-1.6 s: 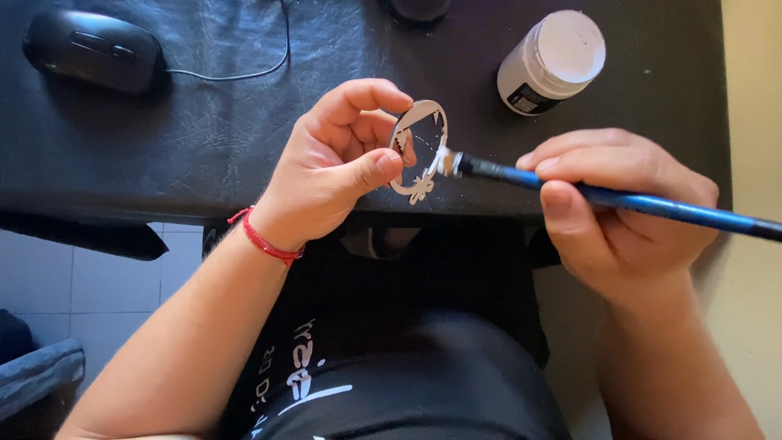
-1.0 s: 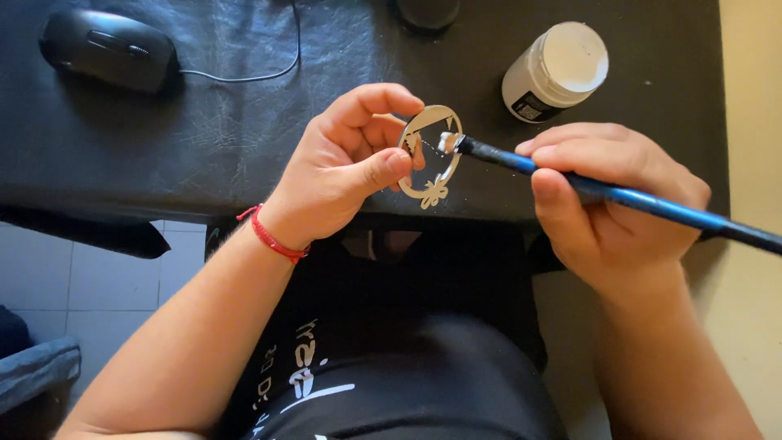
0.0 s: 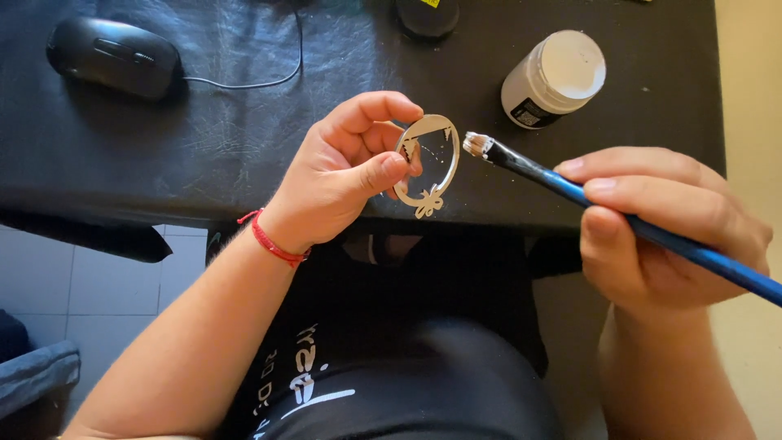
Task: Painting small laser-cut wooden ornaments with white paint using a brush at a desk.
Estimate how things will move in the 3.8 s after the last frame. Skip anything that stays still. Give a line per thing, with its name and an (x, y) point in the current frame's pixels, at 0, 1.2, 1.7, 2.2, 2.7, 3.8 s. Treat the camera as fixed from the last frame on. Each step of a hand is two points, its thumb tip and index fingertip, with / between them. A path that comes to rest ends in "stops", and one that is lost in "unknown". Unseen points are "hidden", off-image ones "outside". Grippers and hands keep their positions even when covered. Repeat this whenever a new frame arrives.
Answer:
white ring ornament with bow: (426, 163) (429, 162) (429, 163) (427, 164) (426, 164) (398, 129)
blue-handled paintbrush: (641, 227) (647, 202) (629, 216) (639, 199) (631, 192) (666, 195)
left hand: (404, 163)/(416, 115) (404, 159)/(418, 114) (407, 162)/(419, 114) (409, 166)/(420, 118) (408, 167)/(420, 121) (360, 117)/(378, 77)
right hand: (591, 197)/(602, 186) (611, 181)/(610, 176) (587, 193)/(584, 189) (638, 189)/(636, 181) (604, 173)/(601, 174) (698, 210)/(677, 181)

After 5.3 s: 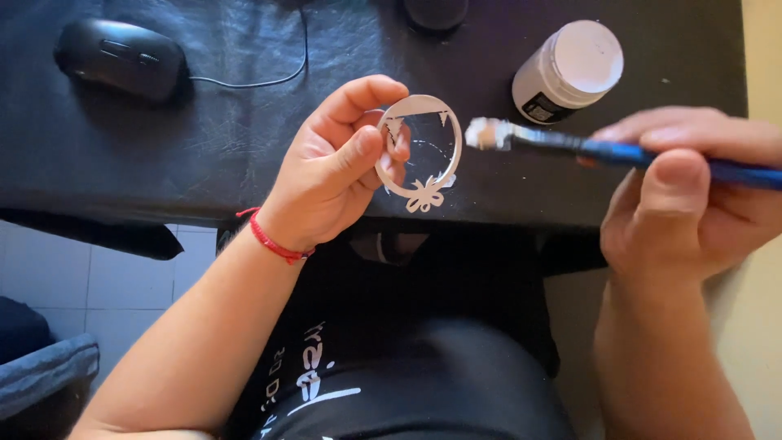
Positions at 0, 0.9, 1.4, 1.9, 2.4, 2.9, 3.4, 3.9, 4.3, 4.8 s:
white ring ornament with bow: (419, 150) (422, 156) (431, 160) (425, 159) (435, 161) (436, 161) (437, 165) (434, 172) (419, 141) (410, 133)
blue-handled paintbrush: (666, 161) (649, 129) (647, 148) (612, 137) (632, 114) (603, 116) (639, 98) (616, 91) (687, 123) (591, 238)
left hand: (376, 134)/(400, 92) (384, 146)/(397, 58) (384, 149)/(396, 58) (384, 151)/(397, 55) (385, 145)/(395, 56) (384, 153)/(396, 56) (391, 161)/(399, 56) (394, 168)/(404, 58) (382, 165)/(389, 56) (386, 176)/(393, 61)
right hand: (669, 154)/(657, 145) (658, 119)/(641, 109) (645, 135)/(631, 121) (598, 118)/(583, 111) (640, 98)/(623, 90) (597, 96)/(585, 91) (638, 76)/(614, 81) (599, 74)/(582, 79) (753, 130)/(689, 122) (559, 223)/(558, 213)

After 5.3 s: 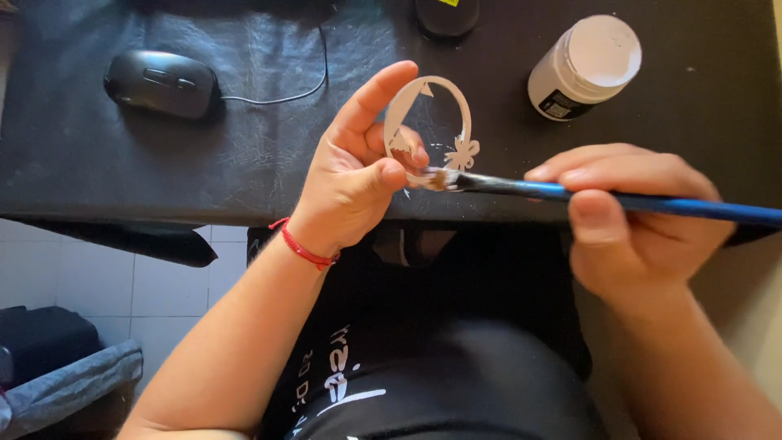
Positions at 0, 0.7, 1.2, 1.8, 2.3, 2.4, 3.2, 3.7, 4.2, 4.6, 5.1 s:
white ring ornament with bow: (429, 131) (428, 131) (428, 134) (426, 96) outside outside outside stops
blue-handled paintbrush: (605, 199) (651, 200) (707, 150) outside outside outside outside outside (747, 168) (746, 67) outside
black jar lid with yellow sticker: (446, 13) (446, 13) (446, 13) (446, 13) (446, 13) (446, 13) (446, 13) (446, 13) (446, 13) (446, 13) outside
left hand: (397, 171)/(407, 69) (396, 170)/(406, 68) (395, 169)/(405, 70) (391, 109)/(390, 35) outside outside outside (353, 80)/(426, 80) (366, 159)/(333, 199) (418, 84)/(439, 83) (500, 27)/outside
right hand: (591, 189)/(581, 180) (643, 179)/(633, 177) (707, 137)/(696, 136) outside outside outside outside (771, 213)/(763, 178) (727, 197)/(778, 169) (715, 101)/(719, 82) (732, 105)/(722, 106)

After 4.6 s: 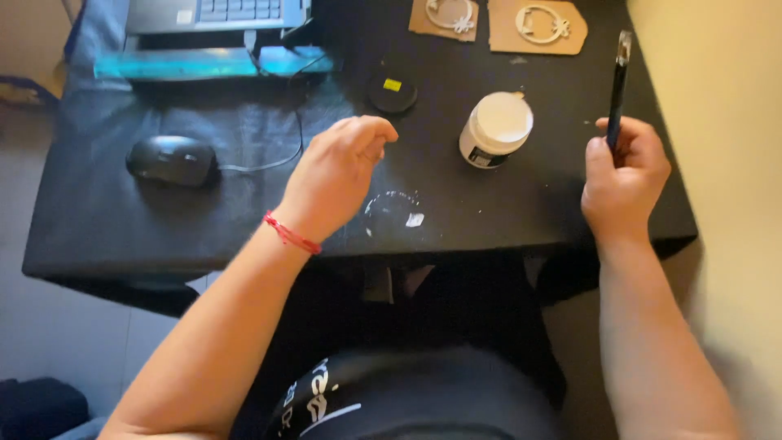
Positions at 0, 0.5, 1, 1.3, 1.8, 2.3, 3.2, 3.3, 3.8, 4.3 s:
blue-handled paintbrush: (615, 116) (647, 121) (656, 120) (653, 146) (662, 235) (630, 335) (597, 293) (597, 296) (567, 271) (608, 214)
white paint jar: (495, 131) (495, 131) (495, 131) (522, 155) (589, 231) (581, 267) (554, 254) (548, 263) (521, 274) (548, 204)
black jar lid with yellow sticker: (392, 92) (417, 73) (513, 118) (525, 127) (622, 218) (560, 231) (560, 250) (540, 259) (537, 309) (523, 217)
left hand: (373, 143)/(389, 142) (432, 101)/(420, 53) (527, 153)/(520, 94) (542, 171)/(542, 105) (691, 298)/(645, 164) (618, 251)/(590, 193) (614, 328)/(570, 182) (590, 300)/(558, 206) (595, 340)/(565, 260) (524, 250)/(550, 172)
right hand: (600, 141)/(600, 128) (611, 143)/(605, 144) (620, 146)/(613, 147) (616, 150)/(606, 148) (646, 272)/(559, 197) (514, 286)/(653, 267) (538, 304)/(576, 213) (557, 306)/(549, 222) (572, 240)/(482, 224) (638, 242)/(545, 190)

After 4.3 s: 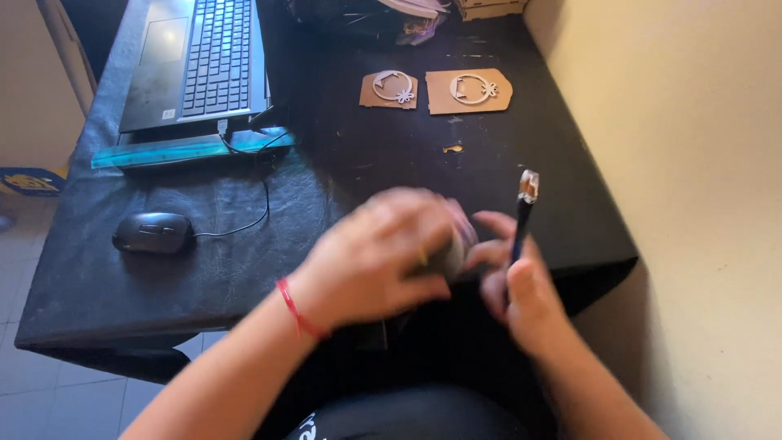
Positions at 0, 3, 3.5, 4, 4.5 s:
blue-handled paintbrush: (518, 244) (330, 164) (341, 160) (342, 143) (347, 136)
white paint jar: (455, 241) (347, 135) stops
black jar lid with yellow sticker: (433, 254) (347, 118) stops
left hand: (443, 283)/(450, 214) (329, 147)/(345, 155) (335, 153)/(354, 164) (337, 136)/(355, 142) (339, 136)/(358, 144)

